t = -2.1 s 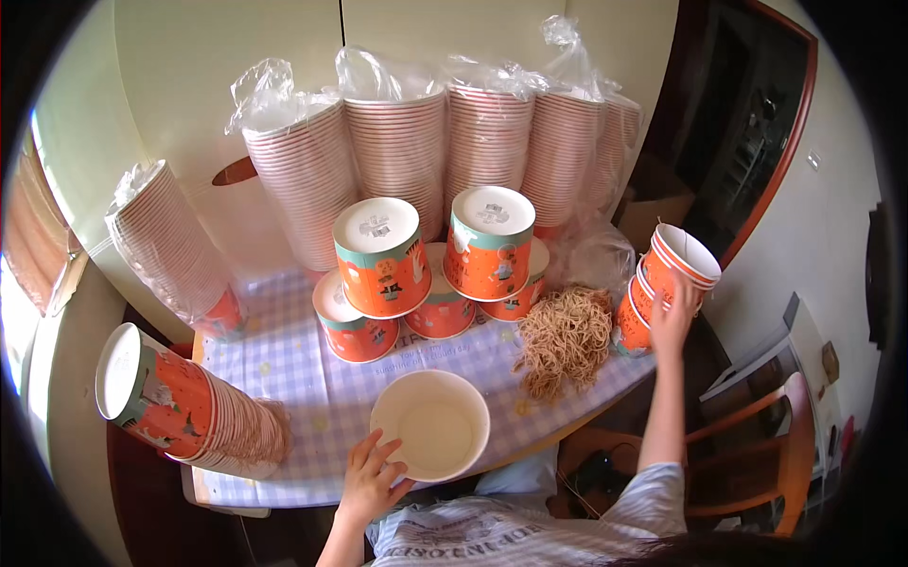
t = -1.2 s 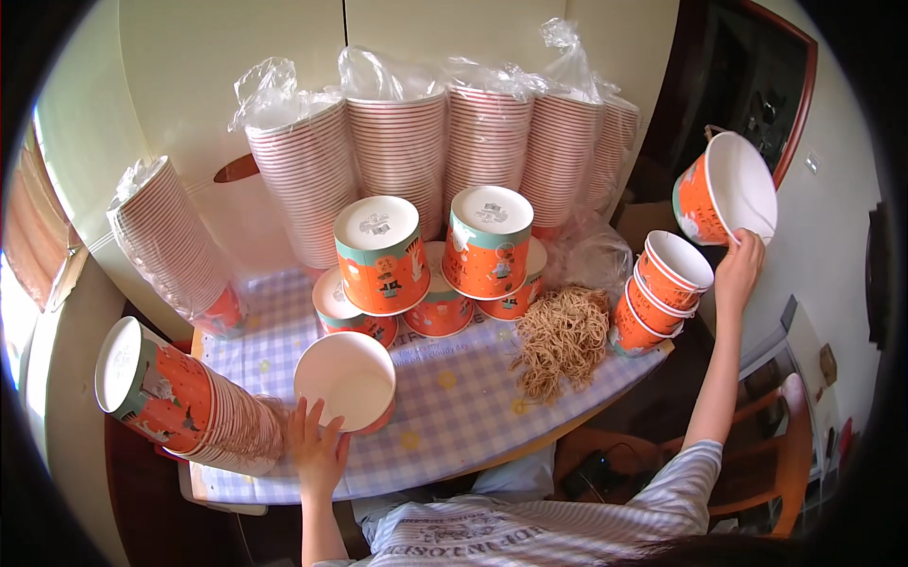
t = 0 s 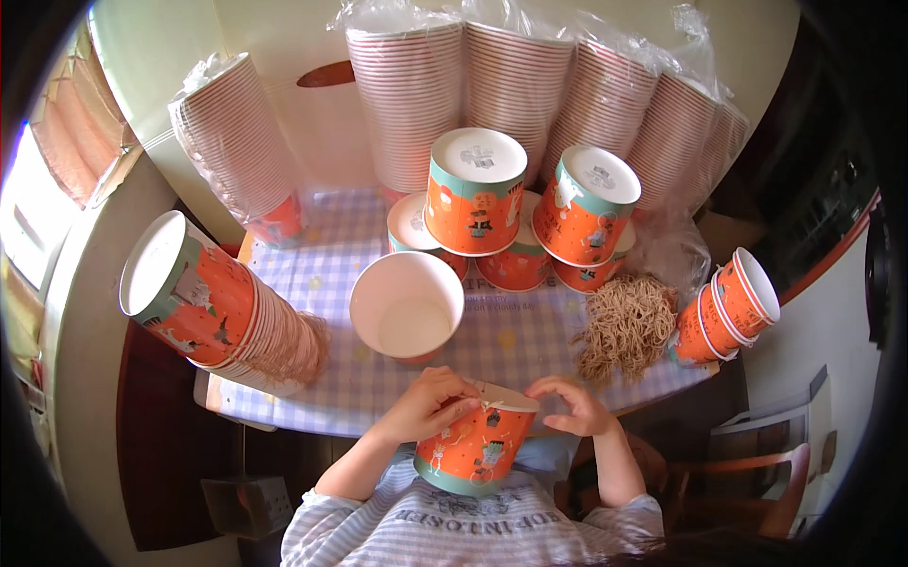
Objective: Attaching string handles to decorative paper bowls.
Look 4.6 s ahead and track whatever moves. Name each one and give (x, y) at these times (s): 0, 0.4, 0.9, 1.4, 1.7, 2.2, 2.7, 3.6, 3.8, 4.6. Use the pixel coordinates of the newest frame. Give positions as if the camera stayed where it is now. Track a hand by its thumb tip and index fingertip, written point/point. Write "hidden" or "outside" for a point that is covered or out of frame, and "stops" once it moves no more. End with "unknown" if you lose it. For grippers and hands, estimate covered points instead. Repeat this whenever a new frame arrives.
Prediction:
piece of twine: (482, 403) (477, 416) (490, 425) (486, 428) (486, 428) (487, 421) (485, 422) (479, 419) (483, 418) (473, 423)
left hand: (475, 406)/(476, 402) (480, 425)/(482, 418) (479, 437)/(481, 425) (476, 440)/(479, 430) (476, 440)/(476, 425) (475, 436)/(483, 424) (472, 429)/(478, 420) (465, 438)/(467, 424) (466, 427)/(473, 422) (465, 435)/(465, 422)
right hand: (542, 421)/(533, 397) (494, 413)/(493, 409) (505, 420)/(509, 413) (497, 436)/(499, 431) (496, 436)/(499, 429) (498, 429)/(500, 422) (496, 430)/(498, 422) (492, 432)/(494, 423) (493, 432)/(494, 421) (479, 432)/(482, 422)

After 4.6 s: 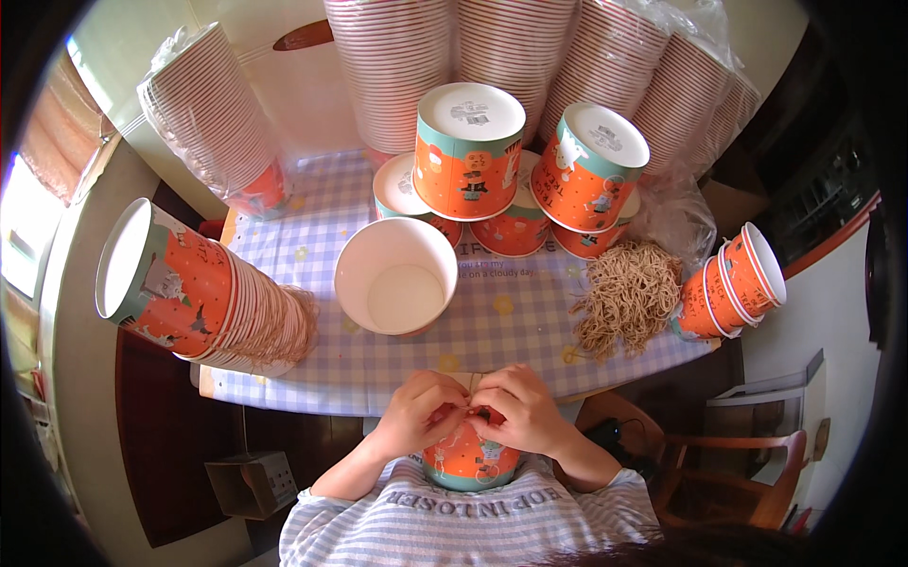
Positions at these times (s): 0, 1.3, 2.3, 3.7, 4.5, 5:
orange paper bowl: (471, 432) (472, 427) (503, 338) (544, 383) (541, 374) (541, 373)
piece of twine: (470, 404) (479, 417) (485, 417) (524, 345) (481, 371) (480, 373)
left hand: (461, 415)/(461, 403) (462, 422)/(460, 402) (470, 403)/(473, 395) (514, 477)/(521, 423) (474, 373)/(478, 364) (469, 368)/(473, 373)
right hand: (476, 413)/(479, 403) (494, 409)/(497, 403) (507, 430)/(517, 431) (569, 326)/(574, 318) (485, 382)/(490, 360) (491, 381)/(490, 372)

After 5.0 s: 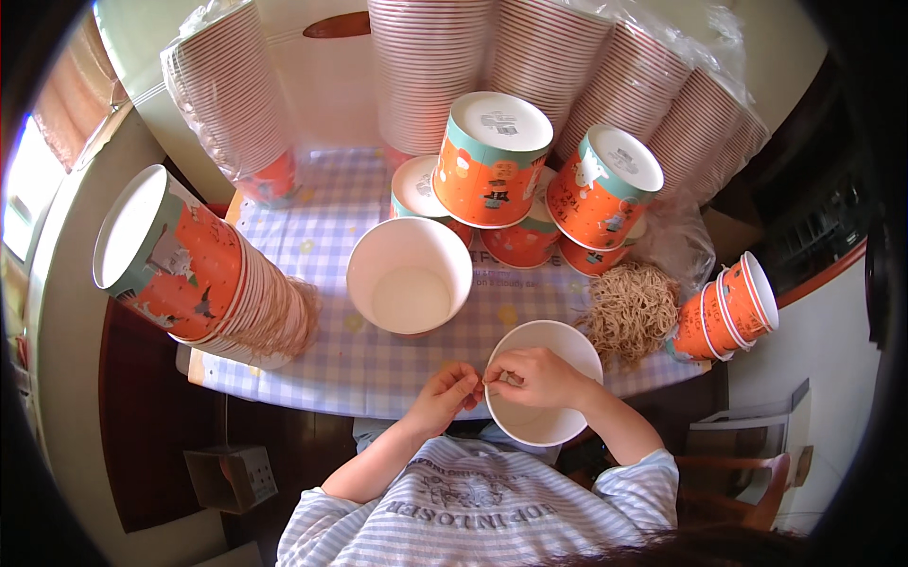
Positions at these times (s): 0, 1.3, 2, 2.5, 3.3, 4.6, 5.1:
orange paper bowl: (543, 383) (531, 380) (518, 377) (518, 377) (518, 377) (510, 377) (510, 378)
piece of twine: (484, 380) (557, 368) (564, 377) (566, 378) (569, 376) (559, 375) (559, 378)
left hand: (473, 374)/(476, 379) (570, 384)/(573, 345) (564, 387)/(563, 379) (559, 379)/(555, 382) (558, 378)/(554, 376) stops
right hand: (495, 388)/(495, 379) (557, 371)/(562, 353) (572, 379)/(580, 370) (574, 385)/(588, 374) (580, 377)/(587, 371) (568, 381)/(575, 370) (568, 382)/(575, 370)

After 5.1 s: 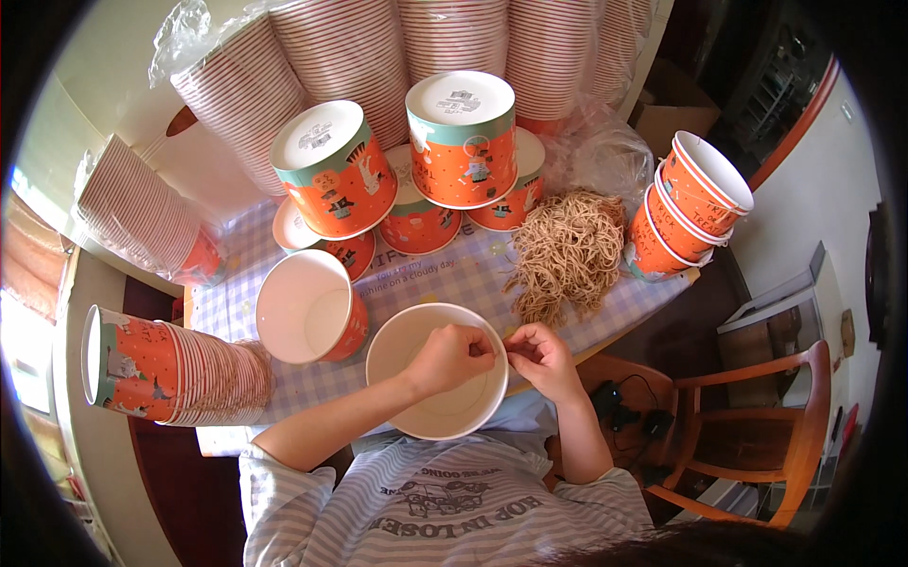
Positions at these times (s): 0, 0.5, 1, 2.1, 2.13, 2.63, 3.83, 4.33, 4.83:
piece of twine: (495, 354) (494, 353) (494, 363) (479, 355) (479, 355) (492, 353) (491, 352) (463, 348) (442, 315)
left hand: (489, 358)/(489, 353) (489, 354)/(487, 346) (488, 358)/(489, 355) (484, 358)/(482, 351) (485, 358)/(482, 351) (490, 357)/(490, 349) (476, 358)/(470, 361) (405, 364)/(410, 347) (416, 309)/(416, 302)
right hand: (507, 355)/(510, 340) (508, 357)/(509, 342) (503, 362)/(507, 344) (511, 350)/(509, 340) (510, 352)/(507, 341) (506, 356)/(502, 344) (554, 326)/(553, 328) (567, 316)/(569, 317) (461, 348)/(459, 341)

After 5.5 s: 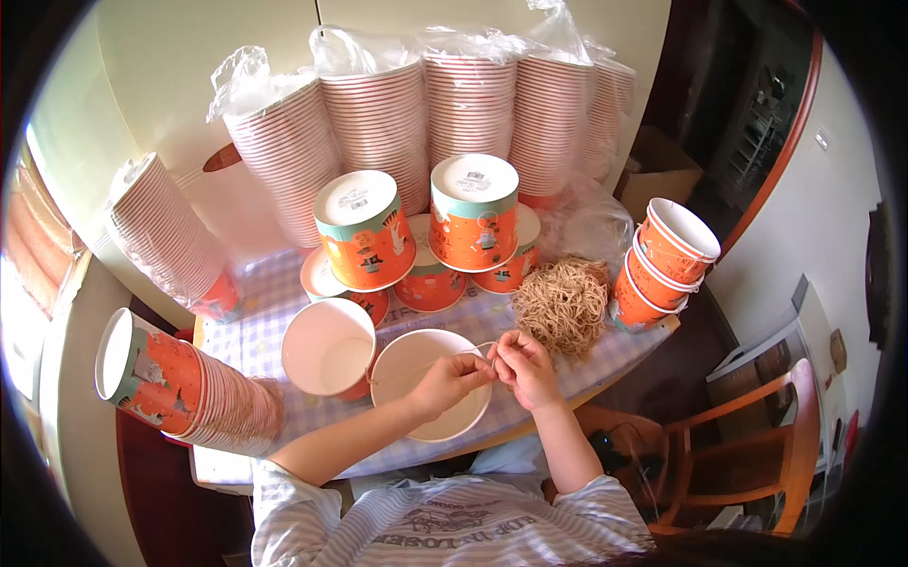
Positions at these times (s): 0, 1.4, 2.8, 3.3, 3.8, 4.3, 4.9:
piece of twine: (475, 349) (469, 392) (482, 394) (472, 378) stops
left hand: (491, 372)/(495, 375) (481, 383)/(481, 391) (476, 405)/(482, 390) (491, 402)/(491, 396) (490, 401)/(492, 398) (488, 402)/(495, 397) (482, 394)/(482, 390)
right hand: (502, 347)/(501, 350) (499, 383)/(501, 375) (495, 398)/(498, 393) (496, 397)/(500, 394) (502, 395)/(501, 390) (504, 398)/(500, 393) (500, 403)/(500, 397)

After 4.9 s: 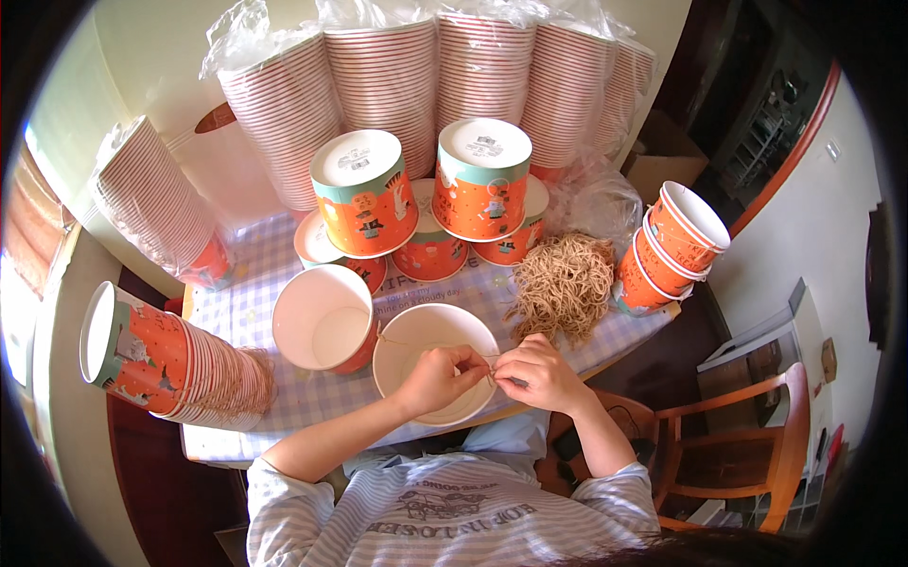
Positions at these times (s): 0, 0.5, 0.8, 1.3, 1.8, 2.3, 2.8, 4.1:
piece of twine: (475, 356) (476, 356) (477, 358) (471, 357) (444, 355) (434, 356) (427, 356) (425, 356)

